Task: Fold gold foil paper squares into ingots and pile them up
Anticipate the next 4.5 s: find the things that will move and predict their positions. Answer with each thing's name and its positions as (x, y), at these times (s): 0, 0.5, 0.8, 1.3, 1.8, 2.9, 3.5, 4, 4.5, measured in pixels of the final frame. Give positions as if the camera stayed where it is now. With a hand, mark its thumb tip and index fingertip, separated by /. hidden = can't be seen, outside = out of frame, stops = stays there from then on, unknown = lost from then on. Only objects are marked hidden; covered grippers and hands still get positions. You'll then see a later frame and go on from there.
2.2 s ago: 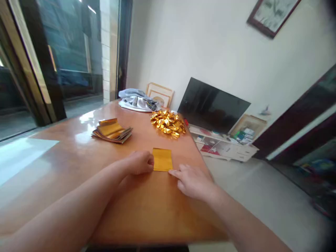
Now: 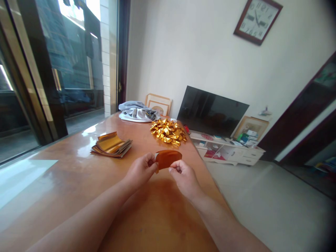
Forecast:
gold foil paper square: (168, 159) (170, 168) (168, 172) (165, 177) (164, 178) (163, 178) (164, 178) (164, 178) (166, 176)
left hand: (159, 164)/(157, 166) (159, 176)/(160, 177) (161, 181)/(162, 182) (158, 190)/(159, 192) (155, 186)/(150, 191) (154, 187)/(149, 189) (154, 185)/(149, 189) (153, 185)/(149, 188) (160, 191)/(164, 198)
right hand: (169, 169)/(171, 170) (182, 156)/(177, 157) (172, 180)/(171, 177) (178, 191)/(176, 193) (174, 185)/(177, 190) (174, 185)/(177, 188) stops

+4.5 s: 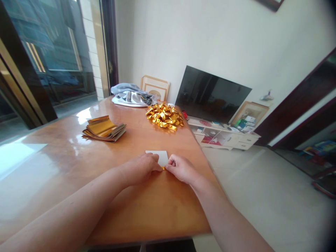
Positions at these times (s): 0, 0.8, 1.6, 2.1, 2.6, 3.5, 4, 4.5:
left hand: (153, 172)/(158, 178) (157, 173)/(159, 177) (154, 173)/(158, 177) (141, 171)/(144, 177) (138, 169)/(144, 171) (146, 170)/(147, 169) (145, 170)/(145, 169) unknown
right hand: (167, 167)/(170, 168) (169, 169)/(165, 168) (167, 176)/(163, 175) (163, 181)/(157, 171) (162, 184)/(147, 172) (162, 182)/(153, 172) (175, 181)/(165, 170) (180, 179)/(171, 171)

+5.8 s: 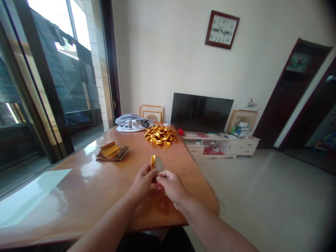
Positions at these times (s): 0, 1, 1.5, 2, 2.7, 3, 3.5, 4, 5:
gold foil paper square: (158, 166) (160, 190) (162, 192) (163, 186) (162, 183) (160, 185) stops
left hand: (159, 170)/(158, 171) (151, 181)/(157, 175) (156, 186)/(158, 190) (168, 192)/(159, 193) (162, 184)/(158, 189) (152, 186)/(155, 183) (152, 184)/(154, 186) (147, 185)/(151, 187) (153, 194)/(156, 194)
right hand: (160, 177)/(159, 179) (173, 196)/(167, 193) (175, 196)/(169, 192) (174, 189)/(170, 192) (164, 195)/(160, 189) (164, 197)/(162, 189) stops

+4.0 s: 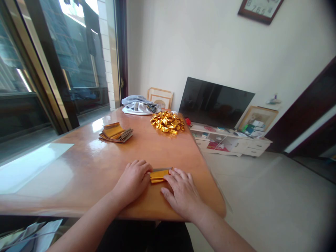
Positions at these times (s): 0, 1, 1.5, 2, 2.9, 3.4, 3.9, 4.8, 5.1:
left hand: (148, 174)/(152, 175) (155, 184)/(157, 184) (157, 181)/(158, 182) (153, 182)/(156, 183) (155, 184)/(155, 186) (156, 184)/(154, 186) (157, 177)/(155, 183) (159, 179)/(161, 177) (159, 179)/(161, 178)
right hand: (163, 189)/(164, 178) (164, 190)/(164, 178) (164, 190)/(164, 177) (164, 189)/(165, 176) (164, 189)/(165, 176) (164, 188)/(165, 177) (164, 188)/(165, 177) (169, 189)/(170, 174) (168, 189)/(170, 174)

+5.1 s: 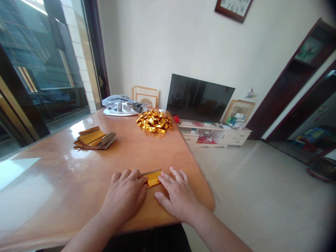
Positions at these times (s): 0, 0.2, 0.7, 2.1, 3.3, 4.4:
gold foil paper square: (152, 179) (152, 179) (153, 179) (151, 182) (152, 180) (143, 181)
left hand: (147, 185)/(150, 183) (147, 185)/(150, 185) (149, 183)/(146, 187) (141, 186)/(144, 188) (141, 186)/(146, 187) (136, 191)/(142, 181)

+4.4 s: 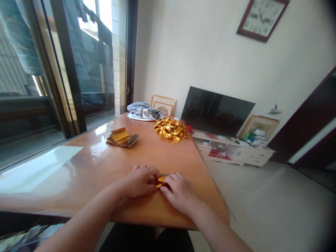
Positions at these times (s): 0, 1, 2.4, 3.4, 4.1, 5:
left hand: (155, 187)/(160, 180) (153, 180)/(156, 180) (158, 175)/(155, 178) (153, 175)/(155, 178) (157, 175)/(155, 177) (153, 177)/(155, 176)
right hand: (163, 187)/(164, 186) (167, 180)/(167, 185) (168, 187)/(162, 182) stops

